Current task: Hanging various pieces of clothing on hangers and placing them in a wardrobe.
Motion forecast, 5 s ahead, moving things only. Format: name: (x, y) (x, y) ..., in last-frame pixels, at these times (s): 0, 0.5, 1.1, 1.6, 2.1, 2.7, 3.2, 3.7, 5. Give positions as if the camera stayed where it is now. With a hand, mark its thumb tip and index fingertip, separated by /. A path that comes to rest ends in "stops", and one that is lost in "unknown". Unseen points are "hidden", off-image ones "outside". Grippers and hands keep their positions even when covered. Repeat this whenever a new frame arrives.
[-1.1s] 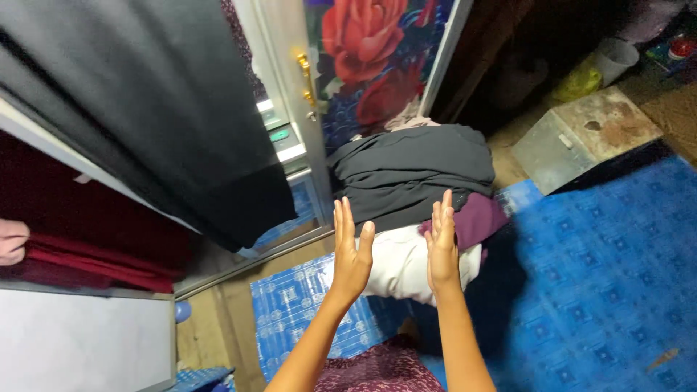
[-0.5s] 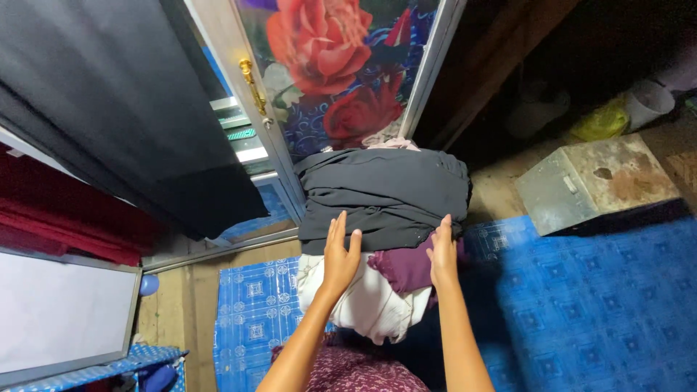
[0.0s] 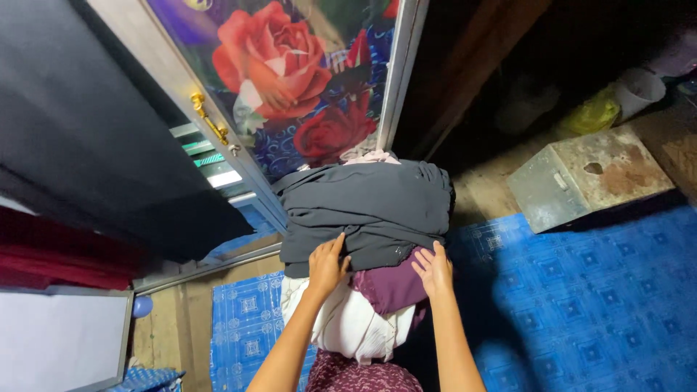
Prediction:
dark gray garment: (365, 215) (364, 214) (319, 205) (247, 255) (224, 264) (247, 237) (266, 220) (277, 213) (296, 185)
white garment with patterned panel: (354, 321) (354, 321) (354, 321) (354, 321) (354, 321) (354, 321) (354, 321) (354, 321) (305, 265)
left hand: (346, 258)/(341, 235) (298, 241)/(302, 233) (325, 245)/(293, 197) (209, 266)/(206, 237) (87, 335)/(93, 311) (159, 290)/(160, 248) (261, 240)/(267, 225) (276, 216)/(268, 209) (193, 234)/(210, 223)
right hand: (436, 241)/(433, 244) (442, 211)/(434, 212) (321, 202)/(318, 198) (310, 224)/(307, 194) (278, 238)/(254, 207) (241, 228)/(243, 211) (272, 238)/(264, 211) (351, 227)/(367, 218) (355, 238)/(360, 210)

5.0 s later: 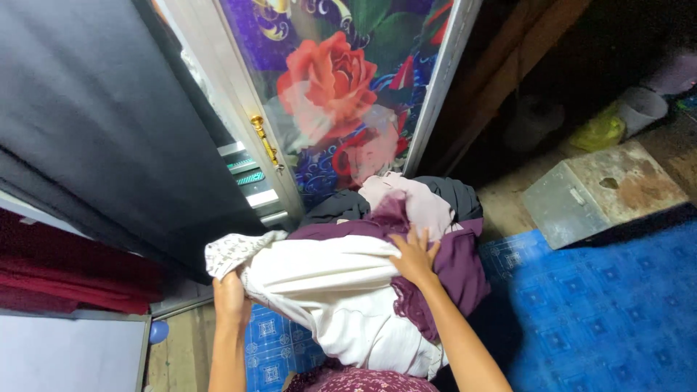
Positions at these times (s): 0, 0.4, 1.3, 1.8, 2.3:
white garment with patterned panel: (332, 289) (294, 284) (338, 302) (326, 310) (353, 290)
purple lace-trimmed garment: (449, 274) (449, 274) (420, 279) (398, 284) (417, 269)
left hand: (230, 255)/(245, 245) (123, 255)/(137, 230) (371, 313)/(378, 262) (314, 280)/(321, 265) (389, 296)/(399, 271)
right hand: (384, 261)/(388, 233) (393, 249)/(398, 232) (397, 288)/(400, 290) (405, 263)/(407, 245) (428, 254)/(421, 240)

